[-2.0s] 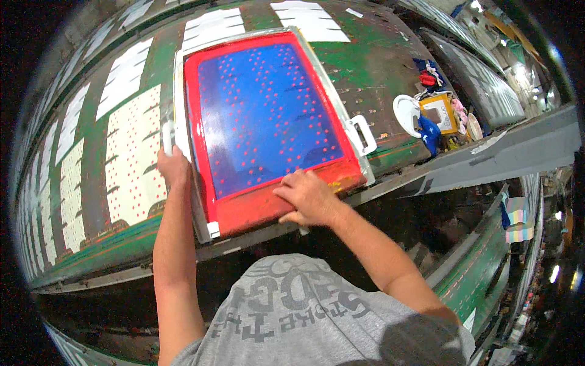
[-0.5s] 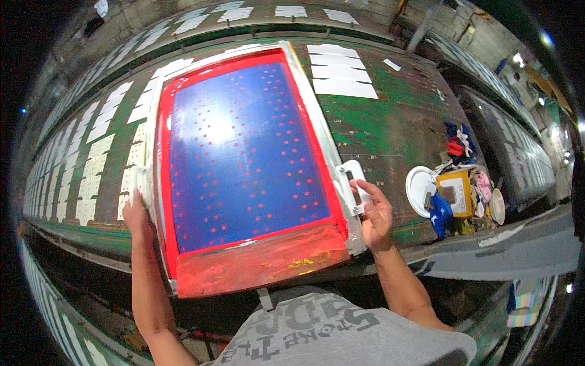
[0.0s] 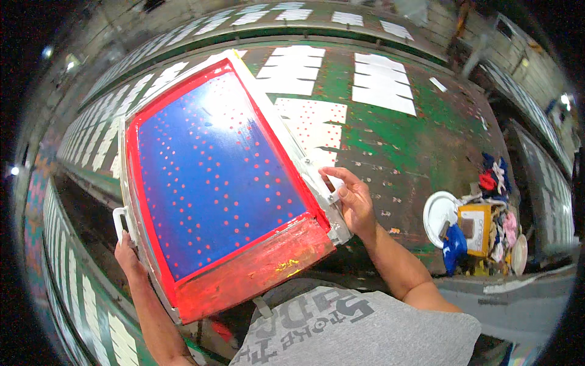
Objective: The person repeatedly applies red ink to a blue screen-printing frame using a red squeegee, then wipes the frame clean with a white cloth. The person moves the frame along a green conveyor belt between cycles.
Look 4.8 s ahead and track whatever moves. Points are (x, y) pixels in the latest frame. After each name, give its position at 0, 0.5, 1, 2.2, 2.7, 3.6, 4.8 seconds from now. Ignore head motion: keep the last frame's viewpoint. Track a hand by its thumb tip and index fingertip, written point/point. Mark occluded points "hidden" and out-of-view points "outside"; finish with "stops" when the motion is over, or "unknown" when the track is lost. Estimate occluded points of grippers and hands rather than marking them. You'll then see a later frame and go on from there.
blue mesh screen-printing frame: (218, 178) (184, 227) (184, 260) (172, 361) outside outside outside
red squeegee: (254, 270) (254, 283) (262, 289) (232, 325) outside outside outside
left hand: (124, 231)/(131, 231) (140, 274)/(143, 274) (155, 313)/(157, 311) outside outside outside outside
right hand: (340, 189)/(324, 171) (322, 162)/(301, 148) (300, 152)/(277, 147) (156, 236)/(133, 228) (191, 357)/(185, 364) outside outside

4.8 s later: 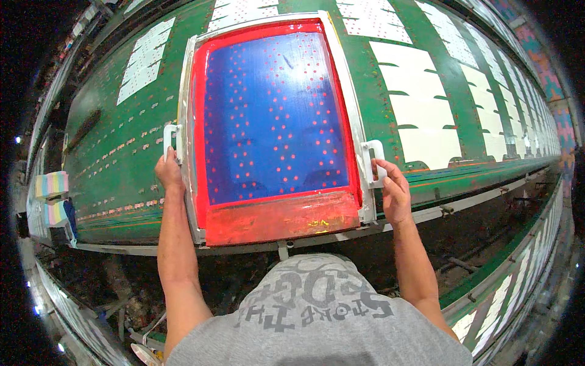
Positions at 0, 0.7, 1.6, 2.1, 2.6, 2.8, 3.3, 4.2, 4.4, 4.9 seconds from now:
blue mesh screen-printing frame: (276, 124) (277, 124) (275, 134) (271, 128) (266, 119) (262, 117) (266, 124) (279, 129) (279, 125) (268, 123)
red squeegee: (283, 220) (279, 220) (268, 228) (266, 118) (260, 37) (259, 30) (264, 42) (281, 213) (283, 224) (292, 222)
left hand: (170, 147)/(176, 152) (183, 124)/(179, 116) (184, 117)/(180, 107) (181, 125)/(176, 111) (178, 130)/(173, 113) (177, 130)/(173, 113) (176, 128)/(172, 112) (181, 135)/(173, 131) (179, 142)/(175, 143) (169, 143)/(168, 152)
right hand: (383, 179)/(378, 160) (311, 241)/(297, 228) (288, 231)/(275, 217) (280, 120)/(267, 110) (268, 36)/(263, 34) (268, 27)/(262, 25) (273, 40)/(266, 37) (290, 211)/(285, 203) (288, 226)/(282, 214) (350, 202)/(350, 179)

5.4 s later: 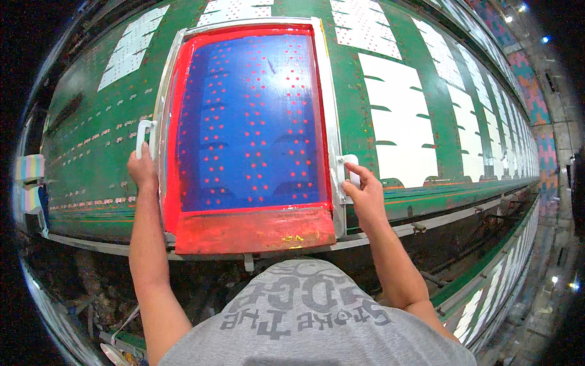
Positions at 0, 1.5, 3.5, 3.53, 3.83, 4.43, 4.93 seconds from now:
blue mesh screen-printing frame: (250, 128) (410, 130) (392, 131) (392, 132) (387, 126) (385, 123) (387, 131)
red squeegee: (256, 231) (429, 210) (415, 171) (414, 162) (403, 88) (384, 44) (398, 81)
left hand: (144, 142)/(146, 152) (296, 122)/(293, 127) (316, 136)/(300, 121) (315, 136)/(300, 122) (313, 139)/(298, 125) (315, 143)/(298, 129) (311, 137)/(296, 124)
right hand: (343, 184)/(345, 165) (456, 176)/(454, 168) (417, 177)/(411, 166) (415, 166)/(409, 155) (400, 91)/(395, 86) (388, 45)/(379, 39) (399, 82)/(390, 76)

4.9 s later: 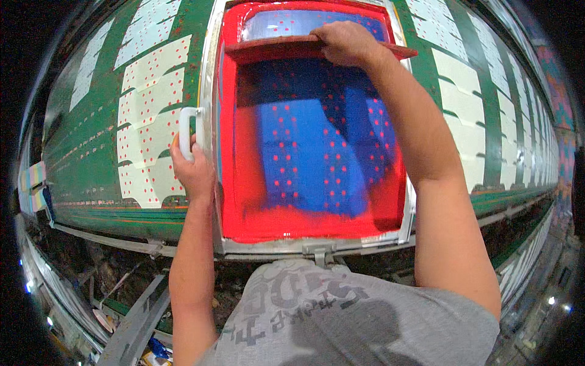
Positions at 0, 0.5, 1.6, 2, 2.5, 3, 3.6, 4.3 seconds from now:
blue mesh screen-printing frame: (313, 119) (317, 129) (335, 128) (330, 123) (344, 120) (431, 122) (468, 139) (453, 132)
red squeegee: (320, 48) (328, 189) (334, 234) (330, 232) (340, 241) (432, 218) (465, 217) (447, 210)
left hand: (195, 145)/(180, 133) (197, 134)/(185, 122) (180, 127)/(171, 130) (182, 130)/(179, 137) (176, 125)/(177, 132) (277, 97)/(277, 98) (376, 121)/(371, 123) (388, 132)/(377, 129)
right hand: (327, 48)/(318, 42) (333, 190)/(322, 180) (411, 205)/(424, 186) (411, 193)/(417, 172) (432, 202)/(437, 181) (476, 178)/(478, 166) (494, 186)/(494, 177) (467, 226)/(467, 217)

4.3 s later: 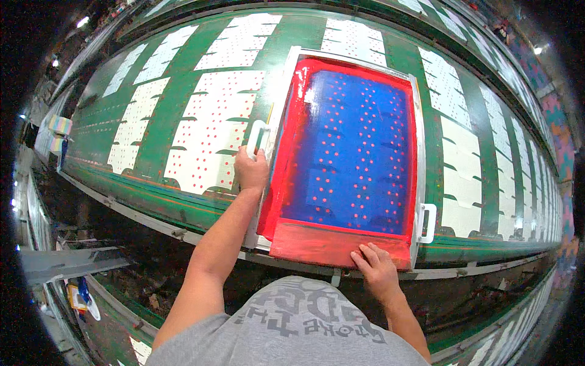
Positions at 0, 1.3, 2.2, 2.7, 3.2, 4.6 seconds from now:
blue mesh screen-printing frame: (347, 156) (349, 162) (346, 148) (347, 160) (353, 178) (339, 156)
red squeegee: (340, 245) (361, 135) (363, 69) (364, 114) (354, 217) (356, 251)
left hand: (261, 151)/(253, 149) (256, 156)/(246, 145) (253, 161)/(240, 151) (254, 155)/(243, 145) (286, 196)/(288, 179) (243, 148)/(230, 140)
right hand: (361, 266)/(356, 252) (360, 148)/(353, 139) (370, 73)/(362, 68) (367, 114)/(358, 109) (358, 220)/(348, 210) (407, 240)/(419, 223)

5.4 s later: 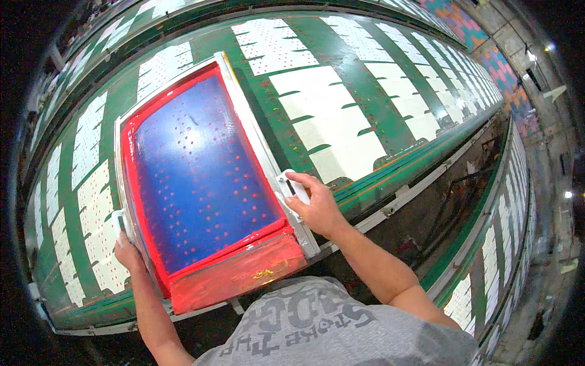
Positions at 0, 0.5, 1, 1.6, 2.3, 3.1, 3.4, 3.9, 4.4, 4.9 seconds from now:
blue mesh screen-printing frame: (205, 181) (276, 139) (324, 129) (327, 129) (316, 139) (324, 143) (318, 139) (317, 136) (313, 134) (318, 141)
red squeegee: (239, 272) (329, 214) (376, 196) (377, 194) (367, 196) (371, 201) (354, 159) (306, 71) (295, 55) (310, 77)
left hand: (121, 230)/(124, 234) (168, 186)/(173, 192) (234, 170)/(237, 172) (242, 169)/(240, 173) (242, 147)/(230, 147) (246, 146)/(236, 140) (246, 150)/(236, 143) (248, 157)/(238, 148) stops
right hand: (288, 200)/(290, 175) (366, 153)/(364, 139) (402, 143)/(399, 134) (405, 148)/(404, 136) (392, 198)/(382, 189) (382, 197)/(369, 189) (359, 155)/(349, 150) (304, 75)/(297, 73) (296, 56)/(283, 55) (311, 78)/(298, 77)

